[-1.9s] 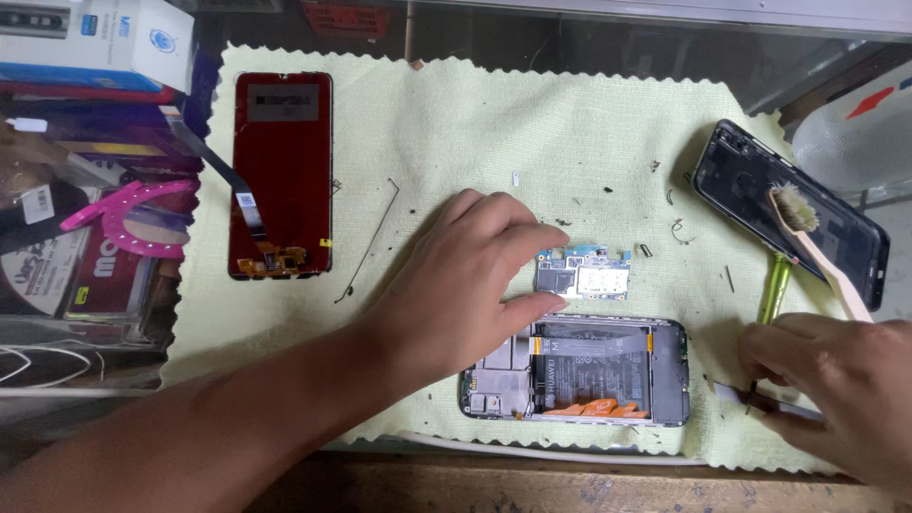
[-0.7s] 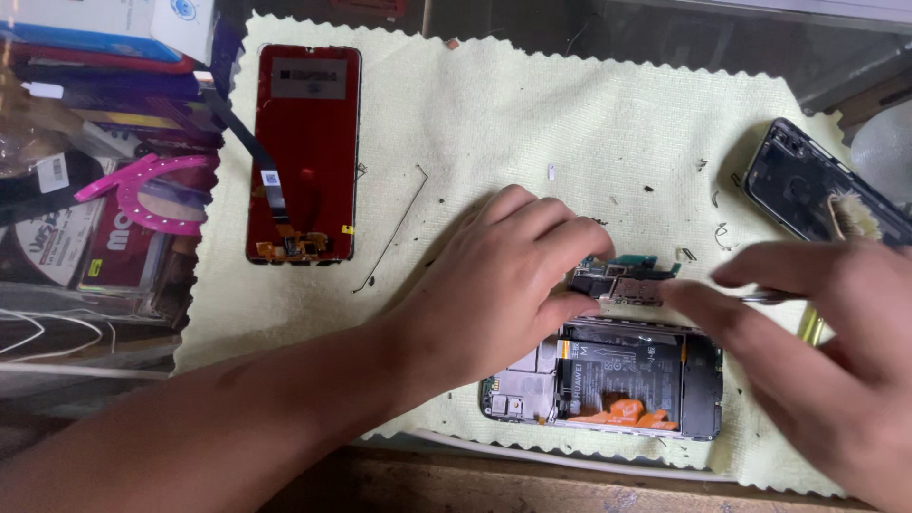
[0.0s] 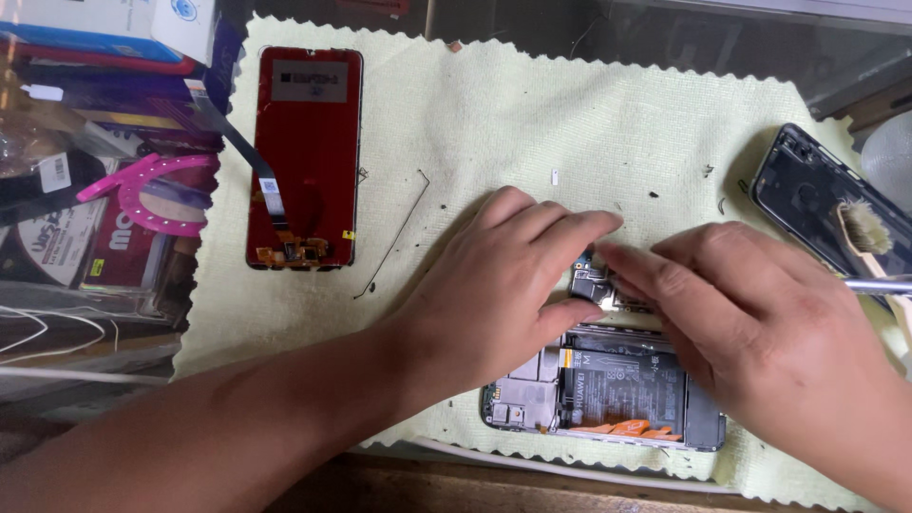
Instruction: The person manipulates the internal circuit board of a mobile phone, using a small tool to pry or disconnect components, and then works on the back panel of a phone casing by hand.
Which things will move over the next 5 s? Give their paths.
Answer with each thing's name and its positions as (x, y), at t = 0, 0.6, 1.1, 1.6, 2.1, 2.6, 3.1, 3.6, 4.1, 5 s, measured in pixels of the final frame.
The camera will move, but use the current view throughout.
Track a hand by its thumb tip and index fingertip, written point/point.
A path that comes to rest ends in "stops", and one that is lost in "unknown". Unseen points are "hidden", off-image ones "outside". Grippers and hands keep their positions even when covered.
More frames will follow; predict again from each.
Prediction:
slim silver metal pry tool: (862, 286) (826, 281) (860, 279) (853, 279) (844, 283) (851, 281) (861, 280) (873, 288) (862, 305) (863, 298)
left hand: (595, 325)/(609, 217) (594, 322)/(616, 221) (596, 327)/(624, 232) (596, 327)/(625, 232) (593, 321)/(627, 231) (596, 319)/(633, 229) (599, 322)/(628, 233) (598, 326)/(619, 244) (601, 309)/(601, 280) (597, 309)/(589, 290)
right hand: (660, 309)/(622, 253) (647, 307)/(610, 260) (665, 309)/(627, 254) (648, 303)/(621, 259) (644, 306)/(623, 263) (642, 298)/(625, 268) (644, 297)/(624, 267) (650, 304)/(633, 275) (643, 322)/(624, 279) (643, 321)/(618, 279)

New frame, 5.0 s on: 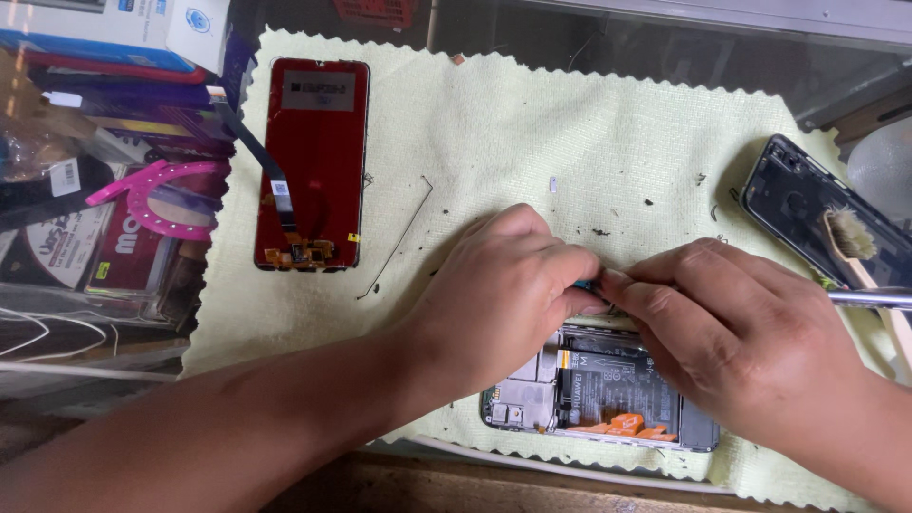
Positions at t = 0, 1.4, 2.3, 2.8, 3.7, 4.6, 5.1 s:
slim silver metal pry tool: (848, 296) (850, 289) (848, 278) (834, 266) (828, 289) (843, 259) (855, 276)
right hand: (640, 321)/(615, 281) (642, 306)/(611, 278) (622, 315)/(622, 292) (656, 337)/(618, 292) (648, 318)/(617, 281) (646, 314)/(627, 288) (639, 310)/(616, 263)

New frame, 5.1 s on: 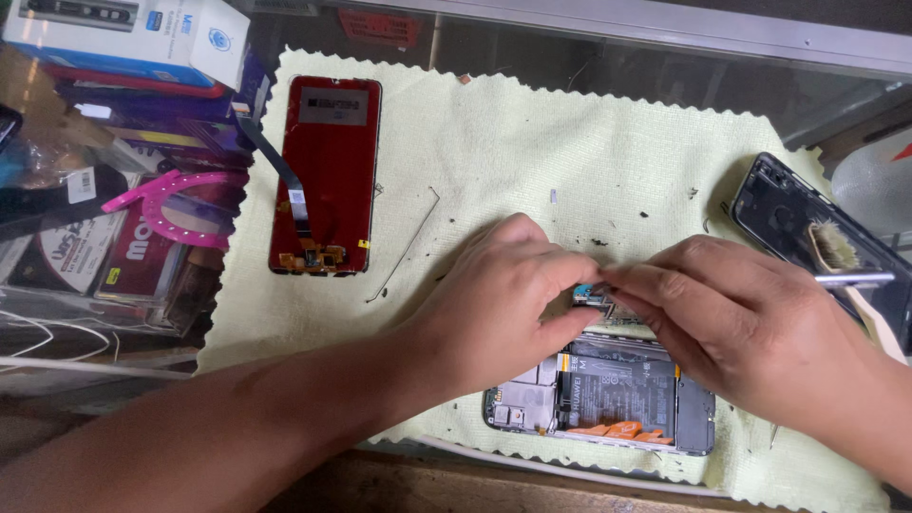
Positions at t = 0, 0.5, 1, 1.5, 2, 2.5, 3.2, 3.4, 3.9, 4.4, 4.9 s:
slim silver metal pry tool: (829, 281) (848, 304) (874, 262) (852, 258) (840, 276) (830, 262) (825, 266) (822, 258) (821, 241) (824, 257) (814, 248)
left hand: (590, 326)/(587, 288) (585, 326)/(573, 305) (585, 319)/(571, 296) (584, 312)/(571, 294) (583, 315)/(565, 302) (585, 309)/(564, 297) (587, 306)/(548, 306) (588, 309)/(554, 306) (589, 310)/(560, 304) (587, 310)/(553, 305) (586, 312)/(550, 306)
right hand: (633, 315)/(610, 270) (631, 334)/(614, 279) (669, 301)/(652, 271) (638, 302)/(616, 265) (641, 312)/(610, 275) (636, 311)/(594, 264) (652, 316)/(603, 257) (658, 316)/(606, 263) (644, 310)/(600, 270) (652, 319)/(609, 273) (638, 311)/(605, 276)

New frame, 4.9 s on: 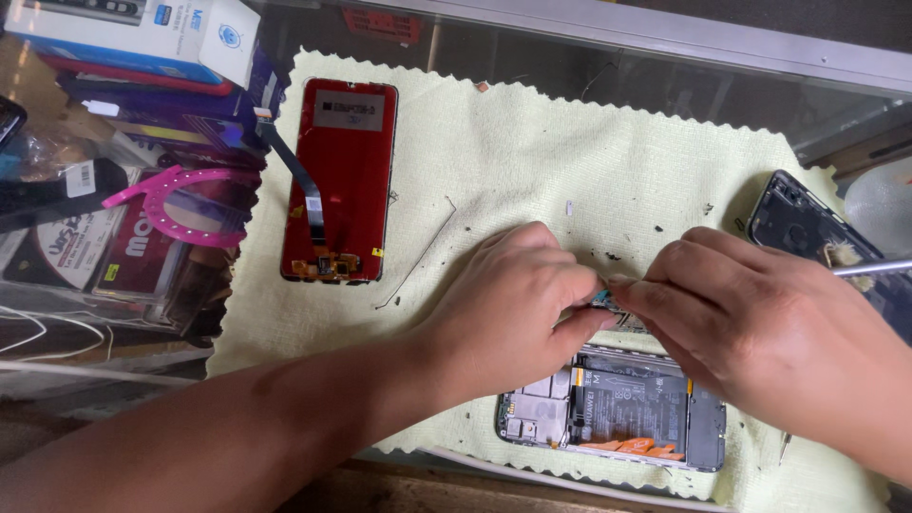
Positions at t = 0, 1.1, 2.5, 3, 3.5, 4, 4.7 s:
small phone circuit board: (627, 315) (625, 319) (634, 313) (633, 317) (623, 315) (605, 304) (634, 311)
slim silver metal pry tool: (846, 271) (817, 233) (851, 250) (846, 257) (816, 243) (801, 238) (828, 218)
right hand: (662, 326)/(630, 291) (650, 321)/(635, 289) (668, 312)/(631, 285) (658, 312)/(637, 284) (635, 317)/(642, 298) (641, 338)/(620, 310) (653, 310)/(672, 299)

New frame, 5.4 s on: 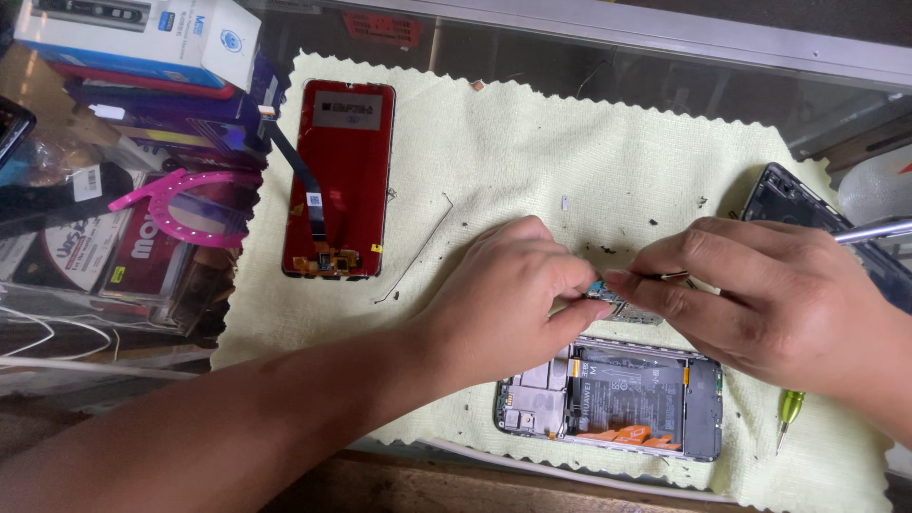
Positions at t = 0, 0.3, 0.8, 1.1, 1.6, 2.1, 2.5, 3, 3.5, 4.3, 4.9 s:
small phone circuit board: (624, 306) (623, 307) (624, 304) (628, 305) (623, 305) (620, 307) (625, 306) (628, 304) (649, 265) (645, 424) (643, 426)
slim silver metal pry tool: (846, 237) (843, 242) (819, 224) (827, 223) (826, 235) (804, 216) (817, 203) hidden hidden outside (904, 412)
left hand: (606, 314)/(571, 308) (605, 311)/(567, 308) (606, 311)/(577, 305) (602, 310)/(568, 310) (603, 309)/(564, 311) (606, 317)/(574, 308) (602, 314)/(576, 305) (602, 315)/(569, 311) (627, 272)/(621, 268) (655, 420)/(658, 396) (651, 422)/(654, 397)
right hand: (650, 298)/(655, 288) (658, 305)/(629, 277) (645, 287)/(614, 280) (647, 300)/(618, 281) (650, 292)/(613, 276) (642, 300)/(626, 290) (653, 307)/(640, 295) (647, 298)/(673, 232) (827, 307)/(826, 300) (725, 420)/(696, 383) (719, 432)/(691, 383)

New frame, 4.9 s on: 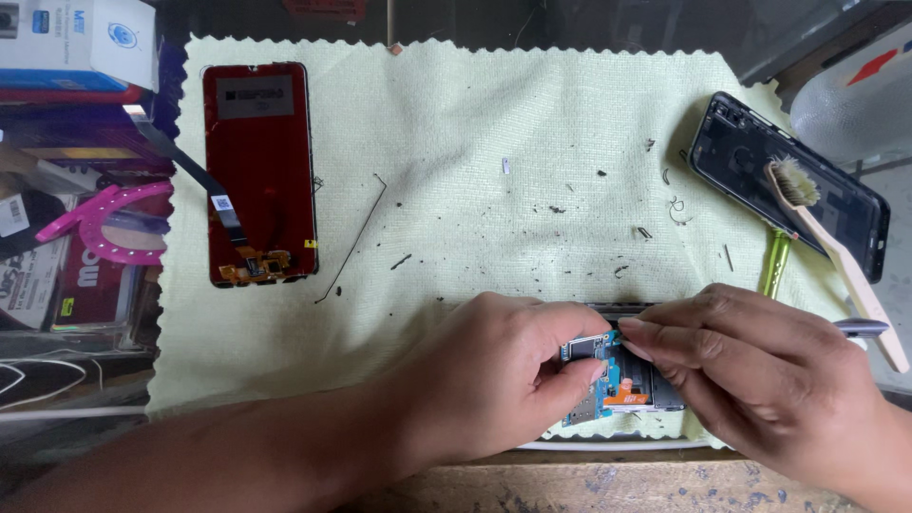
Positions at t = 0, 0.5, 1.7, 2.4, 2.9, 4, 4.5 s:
slim silver metal pry tool: (848, 326) (839, 316) (827, 307) (823, 305) (830, 299) (842, 275) (844, 273)
right hand: (672, 370)/(638, 326) (677, 385)/(633, 336) (678, 387)/(632, 337) (668, 375)/(637, 347) (656, 397)/(645, 364) (661, 365)/(631, 337) (666, 375)/(627, 335)

